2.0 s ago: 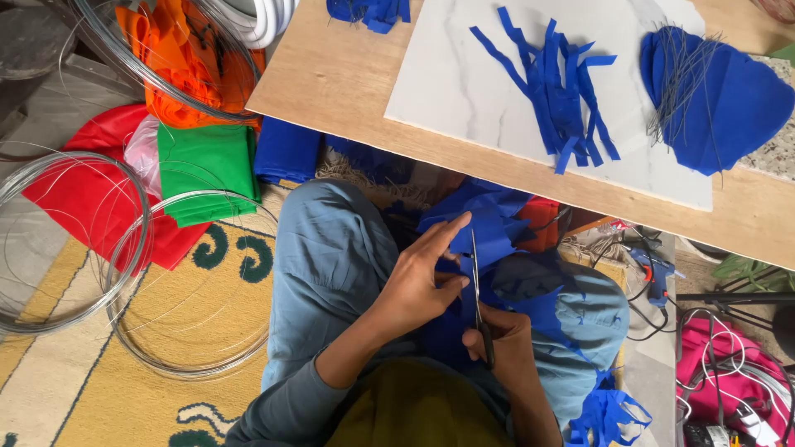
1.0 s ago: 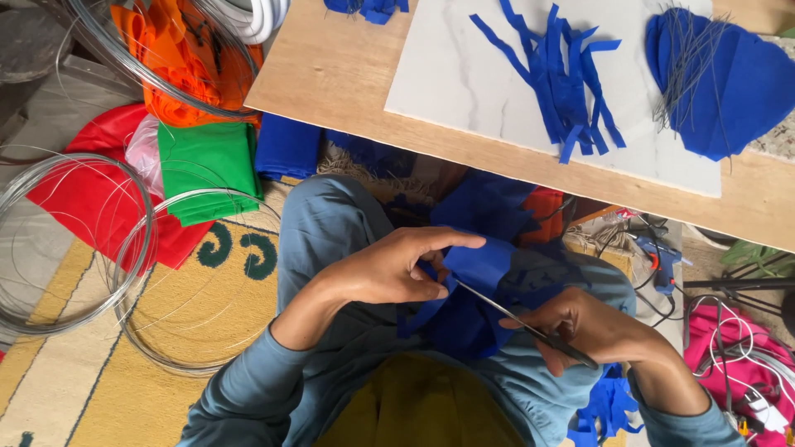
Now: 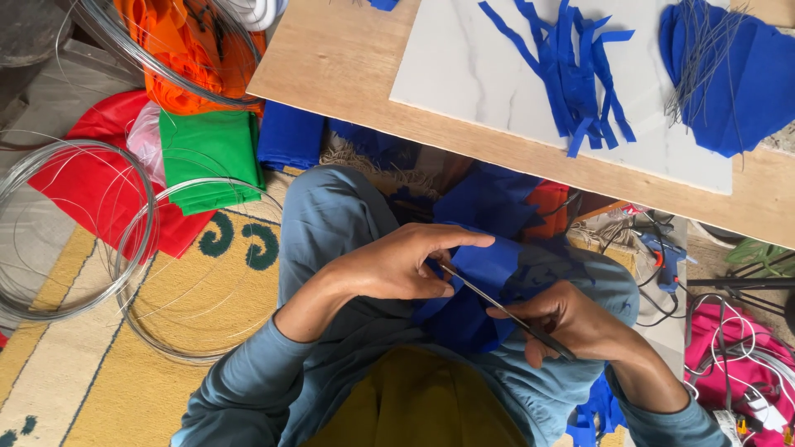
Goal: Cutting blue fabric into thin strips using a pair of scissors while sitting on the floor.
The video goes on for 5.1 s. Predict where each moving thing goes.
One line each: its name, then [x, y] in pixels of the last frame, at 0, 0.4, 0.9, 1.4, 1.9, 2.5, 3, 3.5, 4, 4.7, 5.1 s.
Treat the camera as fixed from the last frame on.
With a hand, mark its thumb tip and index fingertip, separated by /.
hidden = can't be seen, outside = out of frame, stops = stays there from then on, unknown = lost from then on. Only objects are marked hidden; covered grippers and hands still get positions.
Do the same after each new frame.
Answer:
black-handled scissors: [509, 315] [516, 309] [508, 247] outside outside [538, 174] [554, 79] outside [529, 235] [487, 259] [487, 257]
large ragged blue fabric piece: [478, 273] [480, 267] [472, 233] [473, 245] [465, 228] [472, 221] [488, 210] [494, 165] [487, 169] [488, 182] [485, 176]
thin blue fabric strip: [449, 278] [451, 277] [467, 246] [596, 91] [568, 80] hidden hidden hidden hidden hidden hidden
left hand: [441, 292]/[490, 243] [444, 286]/[486, 228] [459, 234]/[461, 162] [420, 226]/[424, 187] [409, 226]/[410, 175] [457, 223]/[451, 141] [456, 260]/[448, 234] [465, 175]/[472, 139] [457, 175]/[466, 126] [462, 193]/[473, 144] [465, 196]/[475, 144]
right hand: [516, 351]/[490, 321] [517, 334]/[525, 347] [467, 274]/[484, 229] [618, 32]/[632, 0] [660, 32]/outside [474, 221]/[502, 176] [495, 121]/[525, 84] outside [516, 269]/[506, 221] [476, 289]/[472, 249] [471, 289]/[473, 250]

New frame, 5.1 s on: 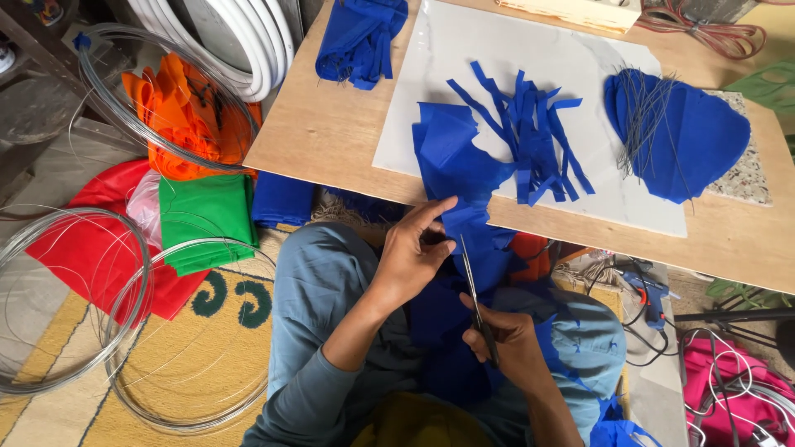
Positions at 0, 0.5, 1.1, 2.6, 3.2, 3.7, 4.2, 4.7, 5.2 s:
large ragged blue fabric piece: [467, 230] [469, 227] [472, 232] [468, 234] [463, 240] [470, 240] [471, 240] [475, 247] [470, 247]
left hand: [450, 248]/[456, 202] [452, 247]/[459, 201] [457, 258]/[467, 210] [459, 265]/[460, 213] [451, 259]/[456, 210] [456, 266]/[461, 215] [460, 274]/[466, 222] [454, 251]/[463, 207] [458, 254]/[467, 213]

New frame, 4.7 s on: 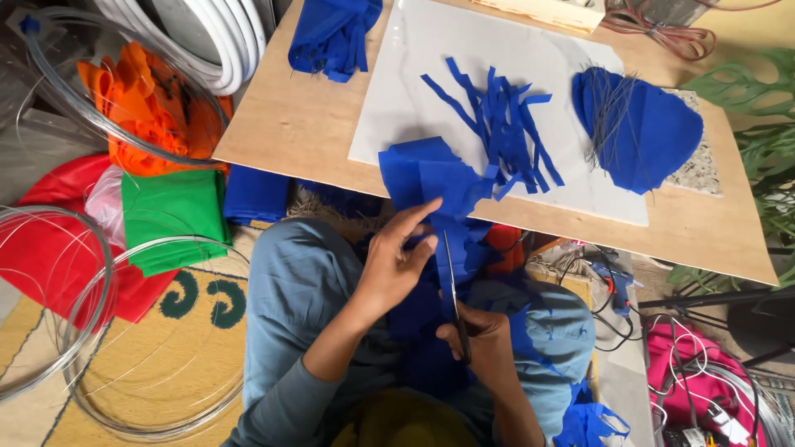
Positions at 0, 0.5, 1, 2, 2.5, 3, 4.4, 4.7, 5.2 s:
black-handled scissors: [455, 300] [457, 304] [456, 302] [457, 297] [456, 296] [451, 318] [453, 309] [456, 307] [458, 303]
large ragged blue fabric piece: [452, 242] [447, 242] [447, 245] [451, 251] [452, 263] [441, 273] [445, 270] [445, 267] [450, 271]
left hand: [431, 246]/[440, 202] [436, 250]/[444, 209] [435, 253]/[443, 211] [437, 269]/[449, 218] [437, 280]/[446, 219] [426, 262]/[426, 210] [435, 283]/[439, 218] [438, 286]/[442, 221] [441, 294]/[449, 228]
right hand: [438, 333]/[442, 297] [445, 333]/[439, 297] [445, 333]/[439, 298] [441, 329]/[442, 294] [440, 329]/[440, 295] [438, 353]/[440, 319] [439, 343]/[436, 306] [441, 339]/[440, 306] [443, 336]/[443, 302]

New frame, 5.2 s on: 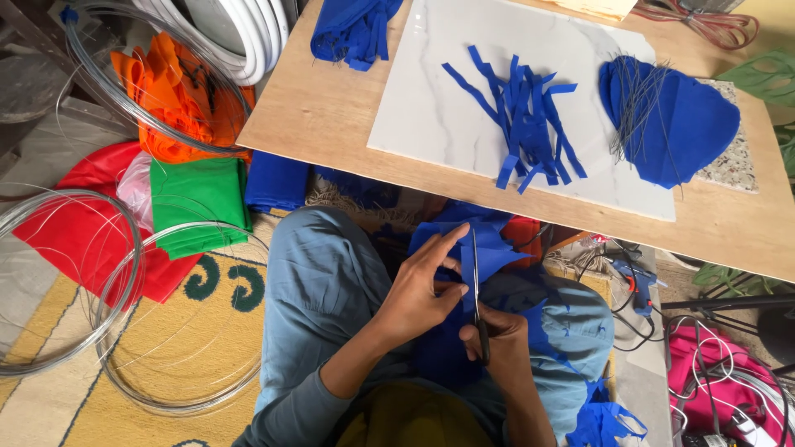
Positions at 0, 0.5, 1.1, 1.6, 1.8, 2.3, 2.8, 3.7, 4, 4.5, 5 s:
black-handled scissors: [477, 300] [476, 297] [501, 321] [496, 322] [494, 318] [495, 320] [493, 322] [528, 271] [628, 119] [571, 72] [482, 150]
large ragged blue fabric piece: [470, 267] [473, 266] [457, 278] [458, 291] [461, 293] [466, 295] [465, 299] [446, 272] [457, 277] [454, 261] [451, 251]
thin blue fabric strip: [468, 292] [467, 287] hidden hidden hidden hidden hidden [482, 270] [569, 186] [549, 147] [549, 147]
left hand: [460, 290]/[469, 224] [457, 296]/[467, 227] [431, 257]/[449, 217] [443, 290]/[462, 246] [450, 293]/[470, 247] [455, 298]/[477, 254] [455, 304]/[478, 257] [429, 229]/[420, 183] [429, 237]/[423, 194] [409, 244]/[414, 185] [422, 216]/[400, 155]
right hand: [461, 333]/[461, 299] [458, 328]/[459, 298] [498, 359]/[477, 325] [498, 357]/[474, 326] [505, 366]/[480, 323] [505, 372]/[481, 325] [500, 375]/[483, 328] [479, 297]/[500, 250] [575, 150]/[594, 103] [550, 87]/[579, 47] [458, 186]/[469, 135]

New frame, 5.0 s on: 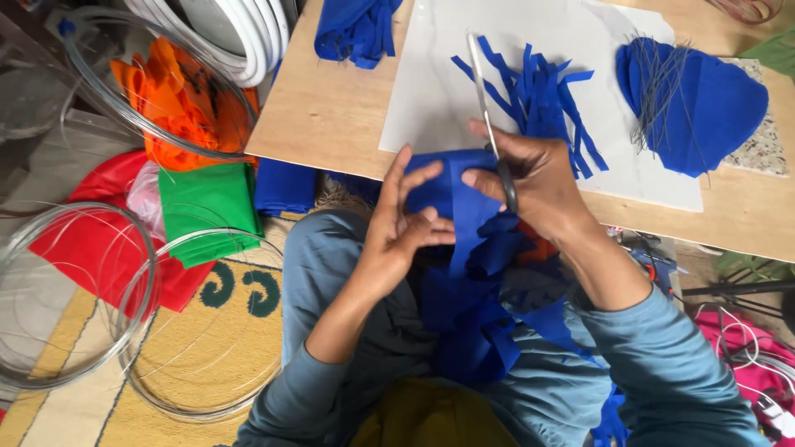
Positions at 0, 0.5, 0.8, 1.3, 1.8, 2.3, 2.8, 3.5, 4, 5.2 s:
black-handled scissors: [493, 139] [493, 96] [516, 102] [544, 268] [520, 303] [560, 310] [540, 310] [565, 283] [732, 205] [746, 133]
large ragged blue fabric piece: [462, 248] [484, 236] [483, 245] [478, 253] [486, 254] [501, 263] [496, 270] [495, 262] [499, 275] [486, 289]
left hand: [429, 213]/[404, 149] [471, 267]/[479, 245] [461, 243]/[469, 224] [469, 228]/[476, 211] [468, 218]/[475, 191] [486, 277]/[514, 233] [482, 292]/[515, 244] [496, 281]/[503, 222] [442, 267]/[450, 253] [457, 278]/[452, 233]
right hand: [468, 179]/[478, 123] [462, 134]/[474, 84] [492, 132]/[522, 76] [509, 294]/[529, 243] [496, 342]/[496, 288] [567, 364]/[538, 308] [559, 358]/[526, 313] [523, 341]/[545, 263] [740, 252]/[741, 196] [558, 152]/[573, 134]

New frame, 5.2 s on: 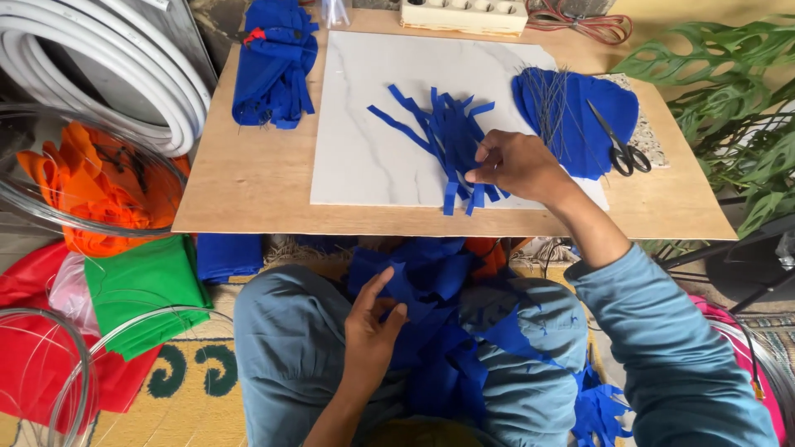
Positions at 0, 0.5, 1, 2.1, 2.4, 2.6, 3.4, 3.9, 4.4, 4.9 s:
large ragged blue fabric piece: [429, 317] [423, 334] stops
thin blue fabric strip: [477, 171] [444, 224] [406, 255] [403, 239] [407, 242] [406, 242] [397, 244] [394, 244] stops
left hand: [406, 312]/[393, 270] [411, 295]/[397, 252] [408, 296]/[402, 247] [427, 269]/[397, 223] [432, 273]/[402, 230] [433, 274]/[401, 232] [426, 269]/[390, 231] [425, 269]/[386, 234] [417, 267]/[387, 236] [394, 249]/[377, 236]
right hand: [470, 182]/[479, 164] [444, 214]/[430, 198] [415, 285]/[395, 256] [449, 279]/[429, 286] [435, 282]/[433, 289] [437, 285]/[437, 293] [443, 279]/[433, 296] [444, 275]/[432, 295] [434, 283]/[433, 292] [440, 292]/[442, 300]

